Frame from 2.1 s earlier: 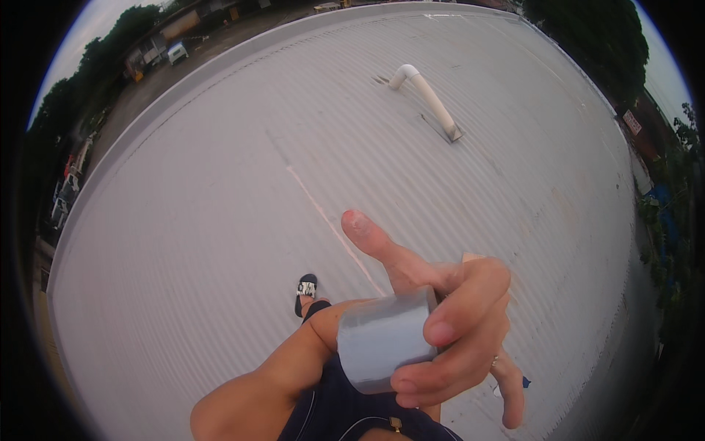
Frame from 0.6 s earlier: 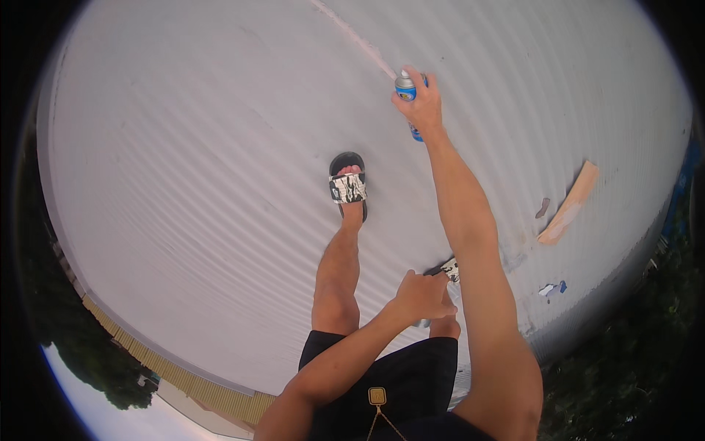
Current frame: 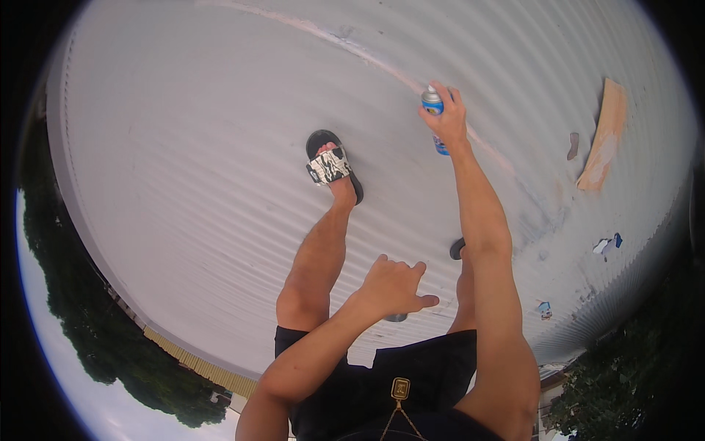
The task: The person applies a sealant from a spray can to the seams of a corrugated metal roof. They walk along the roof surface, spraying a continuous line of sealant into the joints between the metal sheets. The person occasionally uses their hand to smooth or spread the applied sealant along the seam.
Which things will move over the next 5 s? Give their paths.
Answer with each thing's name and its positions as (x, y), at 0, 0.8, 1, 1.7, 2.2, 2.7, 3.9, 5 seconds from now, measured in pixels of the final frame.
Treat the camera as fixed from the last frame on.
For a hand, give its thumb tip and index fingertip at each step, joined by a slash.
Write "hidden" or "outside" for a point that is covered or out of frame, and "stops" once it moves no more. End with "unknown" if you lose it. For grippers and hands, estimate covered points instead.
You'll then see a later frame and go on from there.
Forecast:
blue spray paint can: (437, 121) (520, 217) (524, 229) (467, 165) (391, 92) (298, 27) (266, 18) (560, 282)
gray plastic spray can cap: (395, 314) (430, 298) (437, 299) (404, 318) hidden hidden hidden (420, 308)
left hand: (433, 301)/(413, 276) (456, 292)/(439, 272) (464, 294)/(445, 276) (440, 308)/(418, 287) (445, 298)/(423, 285) (469, 284)/(459, 266) (474, 276)/(476, 240) (445, 294)/(431, 285)
right hand: (425, 107)/(432, 83) (516, 204)/(531, 192) (521, 214)/(534, 203) (457, 151)/(469, 130) (375, 80)/(379, 53) (284, 23)/(278, 1) (252, 17)/outside (559, 267)/(594, 253)

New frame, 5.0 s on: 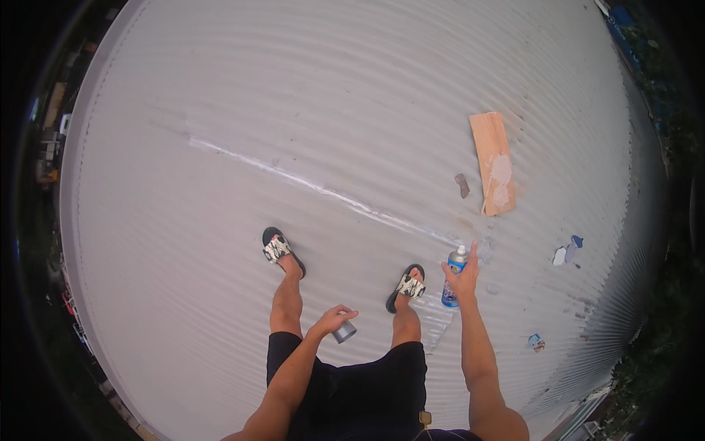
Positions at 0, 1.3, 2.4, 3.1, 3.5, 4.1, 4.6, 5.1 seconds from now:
blue spray paint can: (454, 278) hidden hidden (522, 380) (485, 396) (525, 390) (574, 358) (538, 332)
gray plastic spray can cap: (343, 330) (351, 326) (282, 331) (262, 310) (267, 288) (290, 306) (280, 346) (291, 372)
left hand: (356, 313)/(351, 314) (363, 308)/(362, 274) (271, 314)/(270, 301) (255, 296)/(259, 280) (272, 269)/(275, 255) (303, 285)/(301, 269) (276, 326)/(276, 317) (284, 351)/(282, 346)

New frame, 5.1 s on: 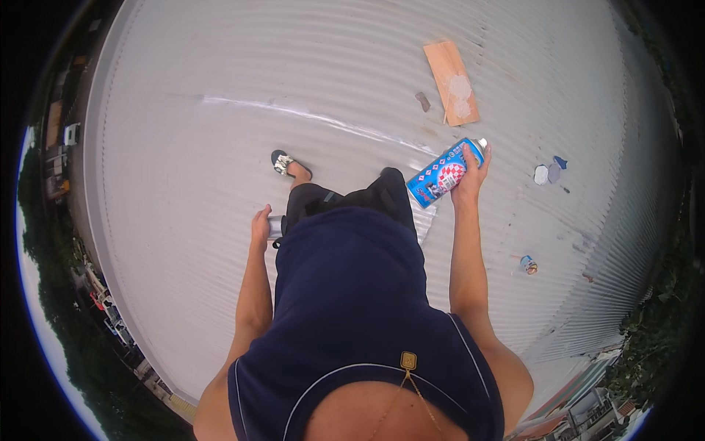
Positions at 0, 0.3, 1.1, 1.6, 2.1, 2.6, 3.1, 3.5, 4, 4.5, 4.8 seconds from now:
blue spray paint can: (446, 173) (485, 143) (480, 206) (450, 241) (409, 71) outside outside outside outside hidden hidden
gray plastic spray can cap: (275, 227) (280, 230) (287, 226) (279, 224) (246, 168) (210, 81) (195, 46) outside outside outside outside
left hand: (269, 205)/(271, 210) (268, 211)/(273, 215) (275, 210)/(282, 213) (263, 215)/(276, 213) (229, 164)/(238, 160) (205, 71)/(211, 74) (197, 34)/(201, 40) outside outside outside outside
right hand: (474, 147)/(490, 145) (517, 134)/(511, 134) (493, 189)/(500, 195) (444, 228)/(467, 223) (394, 65)/(444, 47) outside outside outside unknown

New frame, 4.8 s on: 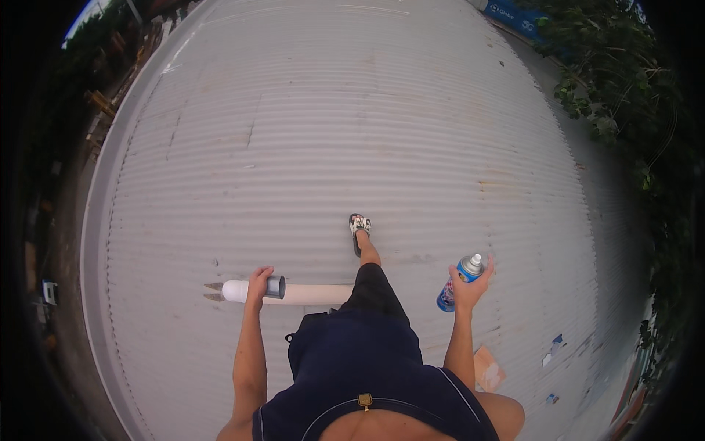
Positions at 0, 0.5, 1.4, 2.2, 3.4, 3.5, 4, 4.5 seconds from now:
blue spray paint can: (460, 282) (418, 139) (389, 62) (381, 20) outside outside outside outside
gray plastic spray can cap: (274, 287) (290, 174) (292, 56) (301, 57) (314, 3) (312, 5) outside outside
left hand: (271, 268)/(272, 269) (283, 162)/(287, 162) (291, 50)/(293, 53) (300, 53)/(303, 58) outside/(313, 3) (312, 3)/(313, 7) outside outside
right hand: (455, 267)/(489, 254) (438, 122)/(427, 127) (386, 55)/(407, 54) (377, 15)/(391, 16) outside outside stops

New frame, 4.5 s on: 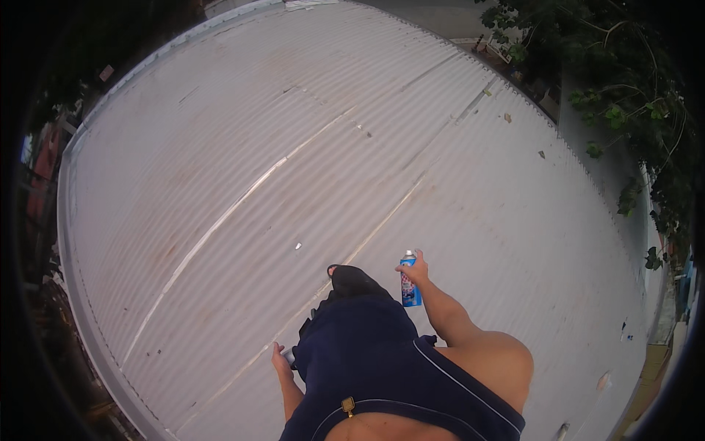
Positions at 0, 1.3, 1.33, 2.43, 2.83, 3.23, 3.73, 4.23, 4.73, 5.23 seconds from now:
blue spray paint can: (410, 280) (281, 176) (278, 173) (192, 80) (197, 70) (189, 93) (182, 99) (180, 106) (153, 126) (138, 138)
gray plastic spray can cap: (289, 357) (171, 203) (171, 202) (147, 153) (155, 119) (170, 111) (172, 115) (174, 112) (184, 99) (187, 99)
left hand: (273, 342)/(283, 345) (165, 187)/(172, 195) (165, 187)/(172, 195) (147, 142)/(151, 150) (158, 108)/(159, 116) (176, 100)/(176, 107) (179, 104)/(179, 110) (181, 103)/(182, 108) (192, 91)/(193, 96) (195, 93)/(196, 97)
right hand: (398, 271)/(418, 251) (271, 166)/(295, 154) (270, 163)/(293, 153) (198, 67)/(206, 70) (200, 57)/(210, 60) (190, 90)/(195, 88) (178, 95)/(190, 96) (176, 100)/(190, 103) (145, 124)/(157, 125) (129, 138)/(140, 139)

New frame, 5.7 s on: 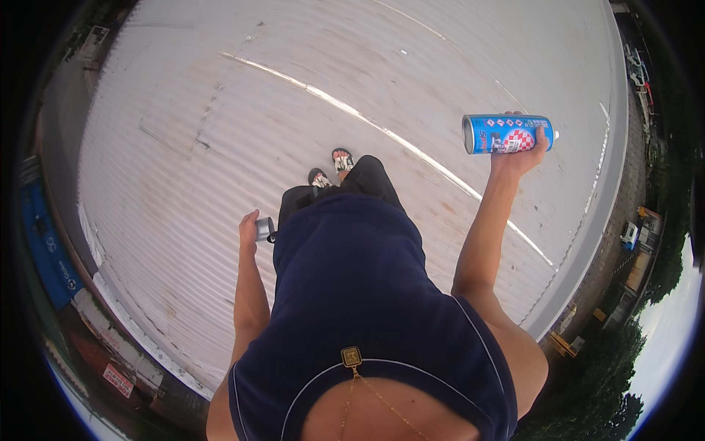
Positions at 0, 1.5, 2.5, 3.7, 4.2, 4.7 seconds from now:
blue spray paint can: (508, 133) (305, 102) (296, 101) stops
gray plastic spray can cap: (263, 229) (314, 118) (304, 120) stops
left hand: (256, 210)/(257, 211) (302, 106)/(305, 102) (292, 106)/(298, 100) stops
right hand: (533, 128)/(523, 117) (370, 129)/(378, 121) (377, 129)/(382, 120) (381, 129)/(382, 128) stops

